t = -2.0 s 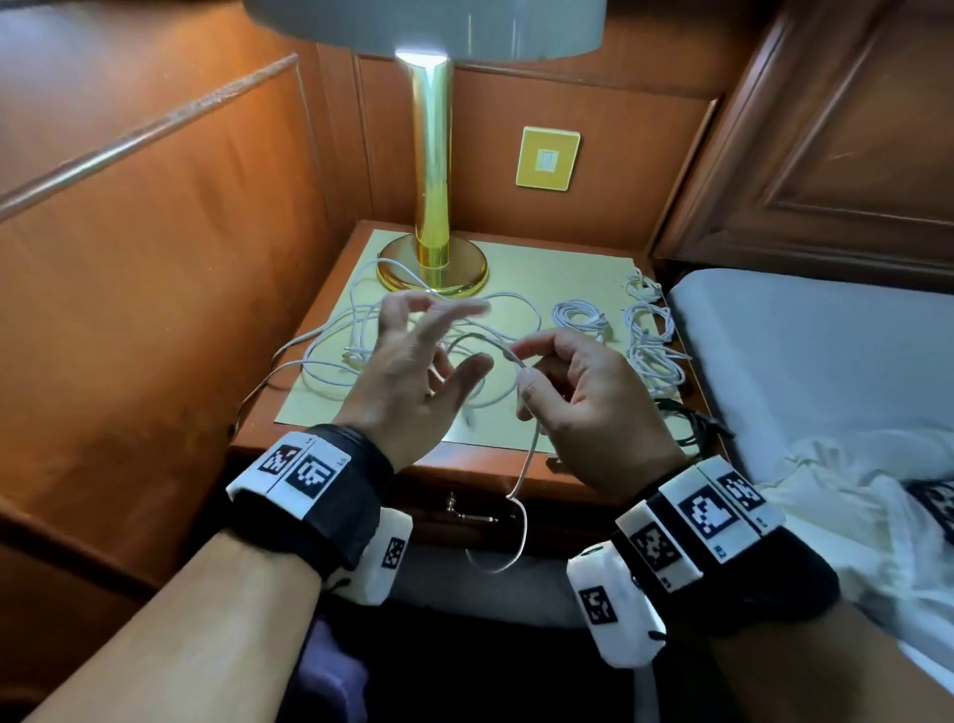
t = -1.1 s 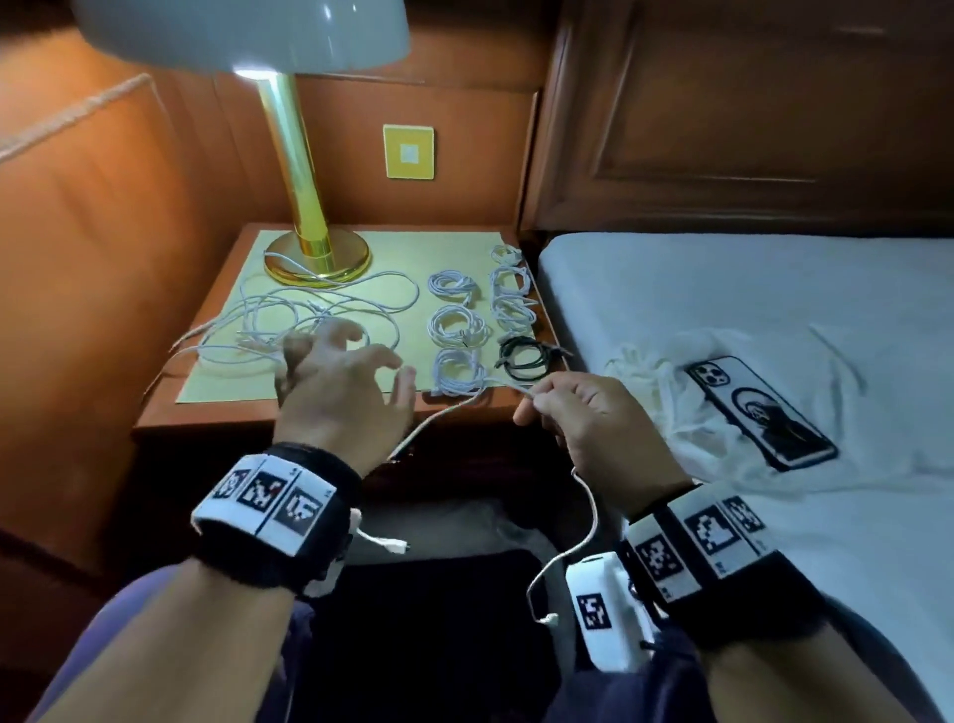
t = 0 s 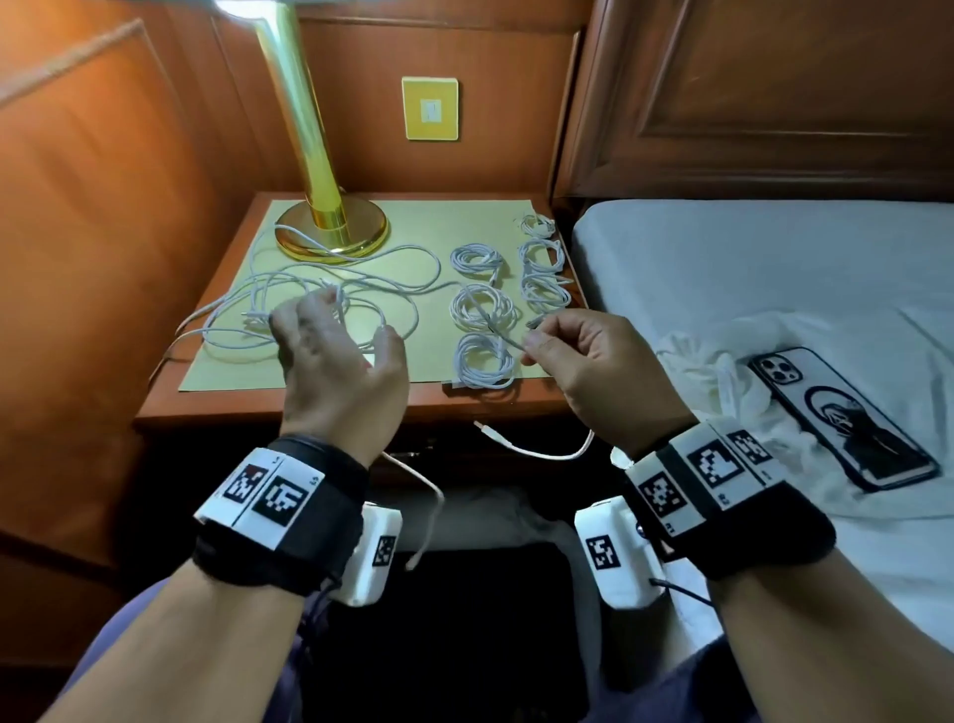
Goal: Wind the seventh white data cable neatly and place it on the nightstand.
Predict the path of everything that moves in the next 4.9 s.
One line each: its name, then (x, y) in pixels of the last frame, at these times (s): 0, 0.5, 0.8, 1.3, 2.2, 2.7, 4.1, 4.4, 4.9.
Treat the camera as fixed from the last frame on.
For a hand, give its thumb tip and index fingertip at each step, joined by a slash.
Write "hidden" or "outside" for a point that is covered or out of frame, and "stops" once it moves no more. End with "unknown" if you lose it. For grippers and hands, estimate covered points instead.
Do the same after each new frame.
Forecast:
white data cable: (462, 291) (444, 311) (438, 309) (475, 378) (478, 406) (466, 393) (502, 308) (516, 303) (485, 365)
left hand: (387, 328)/(345, 297) (390, 310)/(393, 343) (329, 286)/(314, 341) (468, 376)/(466, 378) (463, 357)/(477, 377) (449, 343)/(462, 345) (423, 337)/(441, 339) (384, 336)/(381, 346) (467, 363)/(461, 378)
right hand: (526, 331)/(533, 365) (528, 329)/(530, 360) (576, 294)/(586, 333) (487, 364)/(484, 382) (495, 395)/(485, 378) (490, 374)/(471, 383) (575, 308)/(557, 319) (572, 306)/(550, 314) (505, 363)/(502, 391)

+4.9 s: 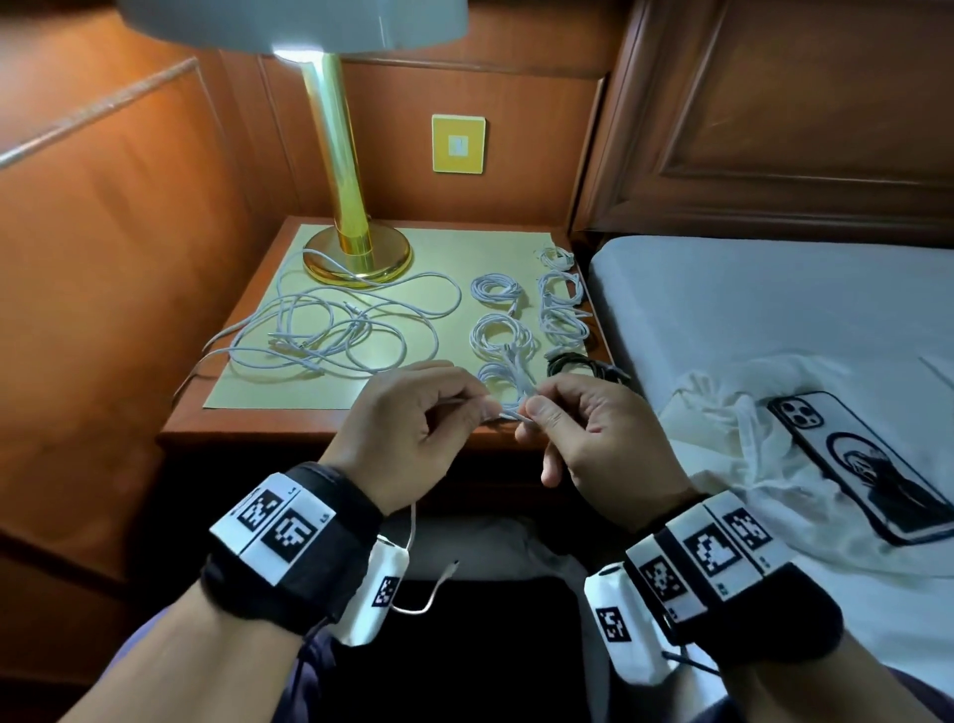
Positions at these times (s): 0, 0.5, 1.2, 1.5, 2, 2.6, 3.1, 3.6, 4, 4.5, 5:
white data cable: (510, 400) (507, 425) (514, 417) (519, 418) (578, 357) (540, 387) (520, 425) (517, 433) (517, 435) (539, 418) (515, 437)
left hand: (494, 397)/(485, 411) (488, 381)/(493, 411) (489, 375)/(484, 422) (493, 370)/(483, 421) (409, 371)/(422, 363) (514, 427)/(519, 435) (504, 402)/(502, 347) (487, 399)/(521, 368) (481, 429)/(519, 368) (470, 390)/(482, 384) (482, 385)/(480, 380)
right hand: (529, 398)/(525, 427) (542, 394)/(536, 418) (551, 368)/(530, 408) (551, 369)/(532, 418) (633, 341)/(626, 366) (566, 367)/(554, 402) (539, 377)/(541, 426) (532, 368)/(524, 412) (526, 387)/(524, 431) (565, 358)/(577, 406) (533, 369)/(552, 437)

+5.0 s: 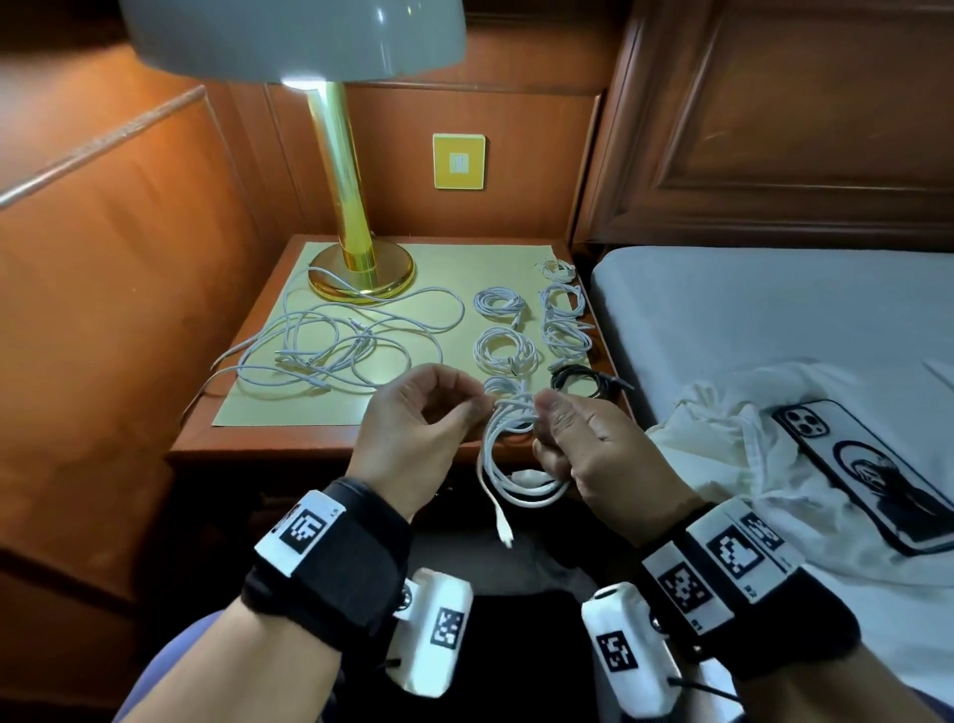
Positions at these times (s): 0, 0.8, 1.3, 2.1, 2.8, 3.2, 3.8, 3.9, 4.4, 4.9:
white data cable: (520, 452) (527, 433) (599, 362) (557, 402) (528, 445) (532, 428) (534, 423) (530, 423) (533, 356) (523, 346)
left hand: (487, 400)/(484, 396) (532, 416)/(539, 383) (463, 386)/(494, 362) (503, 436)/(526, 440) (493, 393)/(510, 380) (524, 404)/(524, 391) (527, 417)/(524, 425) (515, 415)/(515, 428) (496, 363)/(476, 390) (474, 366)/(458, 399)
right hand: (536, 384)/(556, 451) (553, 379)/(550, 411) (662, 321)/(643, 389) (562, 397)/(557, 420) (538, 387)/(562, 443) (548, 374)/(540, 428) (547, 371)/(553, 421) (544, 370)/(561, 427) (513, 309)/(536, 359) (512, 293)/(540, 330)

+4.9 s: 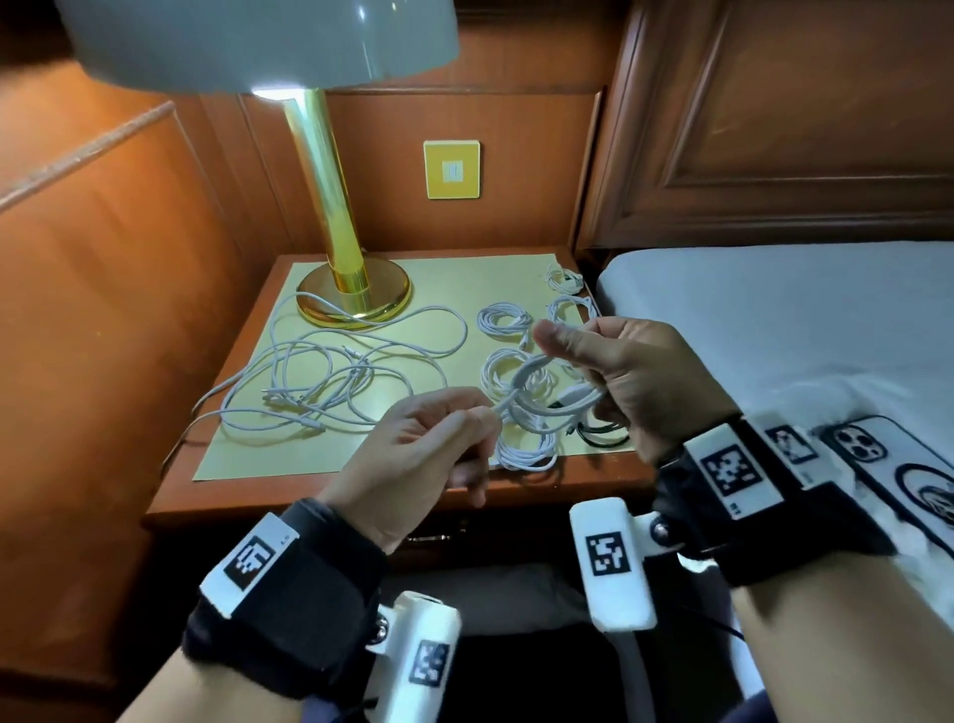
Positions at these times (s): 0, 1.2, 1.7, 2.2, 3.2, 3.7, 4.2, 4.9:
white data cable: (549, 389) (486, 409) (476, 377) (484, 381) (477, 375) (495, 377) (493, 377) (519, 397)
left hand: (493, 418)/(475, 458) (454, 396)/(462, 402) (444, 381)/(454, 384) (453, 384)/(455, 365) (437, 369)/(441, 329) (474, 381)/(467, 334) (461, 373)/(458, 344) (506, 401)/(518, 376)
right hand: (533, 328)/(563, 363) (454, 346)/(498, 388) (478, 353)/(494, 342) (491, 358)/(493, 384) (534, 358)/(526, 388) (507, 363)/(525, 370) (509, 377)/(491, 365) (531, 395)/(550, 426)

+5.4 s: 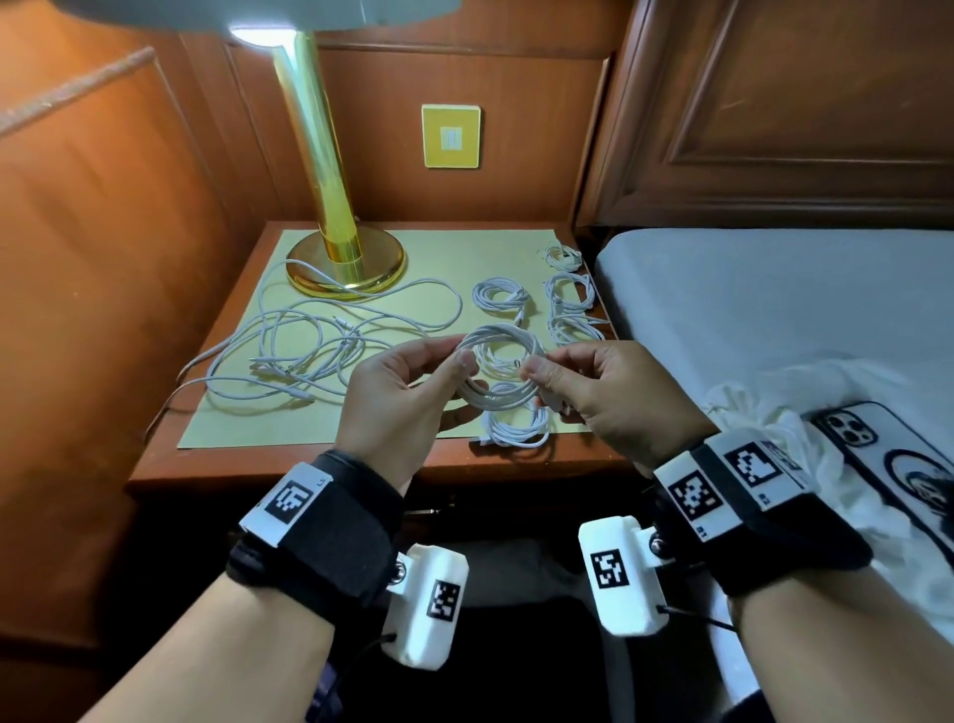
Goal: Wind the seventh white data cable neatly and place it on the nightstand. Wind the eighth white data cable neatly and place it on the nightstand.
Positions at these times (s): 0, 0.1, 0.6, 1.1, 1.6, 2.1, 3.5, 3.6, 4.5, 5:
white data cable: (499, 367) (500, 368) (517, 382) (494, 365) (490, 309) (497, 231) (496, 259) stops
white data cable: (298, 352) (298, 352) (298, 352) (298, 352) (298, 352) (298, 352) (298, 352) (298, 352) (267, 375) (252, 332)
left hand: (470, 352)/(475, 346) (468, 354)/(477, 347) (496, 385)/(501, 347) (460, 350)/(470, 338) (435, 294)/(444, 287) (407, 250)/(406, 240) (229, 412)/(239, 399) (237, 421)/(245, 407) (219, 446)/(241, 434) (79, 391)/(81, 421)
right hand: (524, 360)/(521, 374) (524, 360)/(523, 380) (530, 373)/(531, 390) (522, 351)/(520, 372) (513, 287)/(519, 308) (518, 223)/(514, 227) (347, 348)/(360, 374) (334, 380)/(346, 402) (254, 452)/(252, 409) (377, 303)/(378, 363)

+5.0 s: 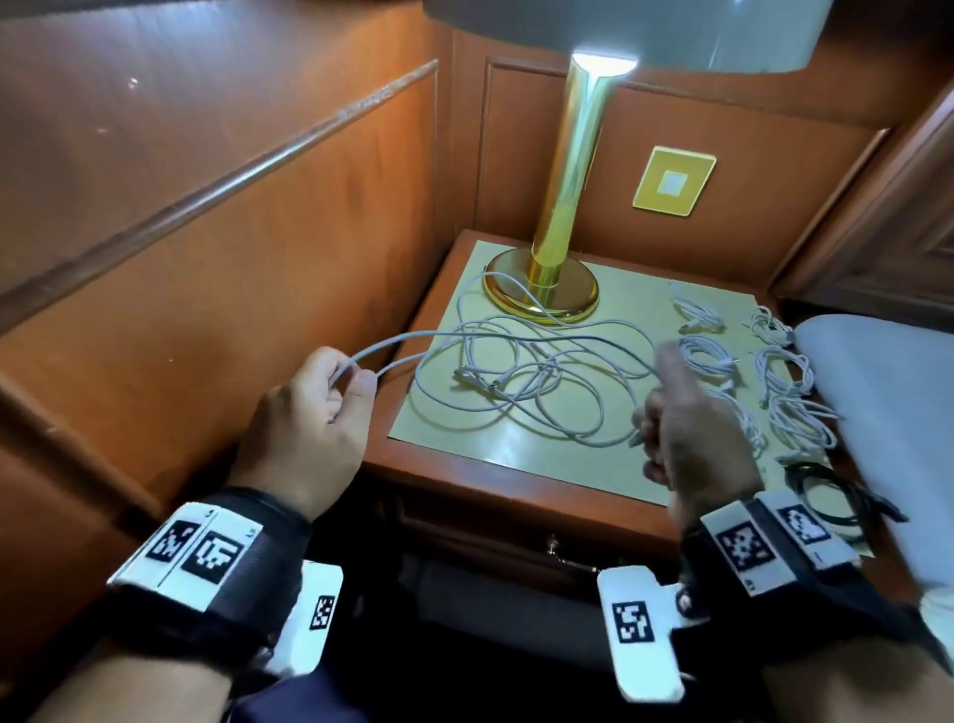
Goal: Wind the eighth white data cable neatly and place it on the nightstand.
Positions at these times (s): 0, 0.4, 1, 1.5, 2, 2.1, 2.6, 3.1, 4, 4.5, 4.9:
white data cable: (499, 346) (502, 369) (489, 404) (490, 391) (489, 443) (484, 461) (492, 475) (672, 678) (731, 592) (731, 556) (721, 534)
left hand: (368, 371)/(354, 398) (440, 413)/(429, 435) (526, 499)/(518, 505) (504, 489)/(512, 490) (368, 379)/(386, 354) (417, 412)/(448, 377) (495, 512)/(565, 506) (499, 617)/(583, 501) (660, 495)/(686, 539) (814, 541)/(867, 584) (856, 555)/(897, 595)
right hand: (650, 350)/(646, 415) (542, 404)/(512, 408) (482, 427)/(484, 459) (503, 419)/(499, 404) (552, 388)/(551, 428) (514, 385)/(509, 433) (470, 414)/(469, 450) (781, 722)/outside outside (685, 621)/(662, 579) (671, 628)/(649, 576)

